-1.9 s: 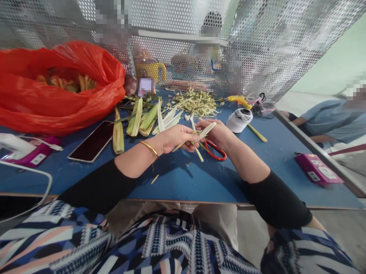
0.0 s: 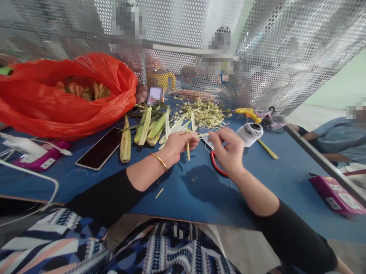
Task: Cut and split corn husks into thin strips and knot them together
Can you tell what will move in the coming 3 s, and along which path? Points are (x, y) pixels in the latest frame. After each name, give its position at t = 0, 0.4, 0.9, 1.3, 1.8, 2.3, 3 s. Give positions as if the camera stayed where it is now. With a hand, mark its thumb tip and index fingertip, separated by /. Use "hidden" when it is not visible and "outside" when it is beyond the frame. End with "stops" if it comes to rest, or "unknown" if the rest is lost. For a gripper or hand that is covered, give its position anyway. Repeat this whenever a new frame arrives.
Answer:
knotted corn husk strips: (193, 135) (199, 134) (198, 135) (197, 135) (196, 134) (205, 144) (207, 155)
left hand: (200, 135)/(197, 138) (208, 136)/(204, 141) (203, 133)/(201, 138) (203, 136)/(200, 138) (199, 136)/(198, 138) (206, 145)/(200, 150) (210, 153)/(205, 160)
right hand: (207, 134)/(209, 144) (196, 140)/(195, 153) (192, 150)/(193, 162) (203, 139)/(203, 145) (207, 137)/(209, 147) (208, 133)/(210, 142) (204, 137)/(205, 144)

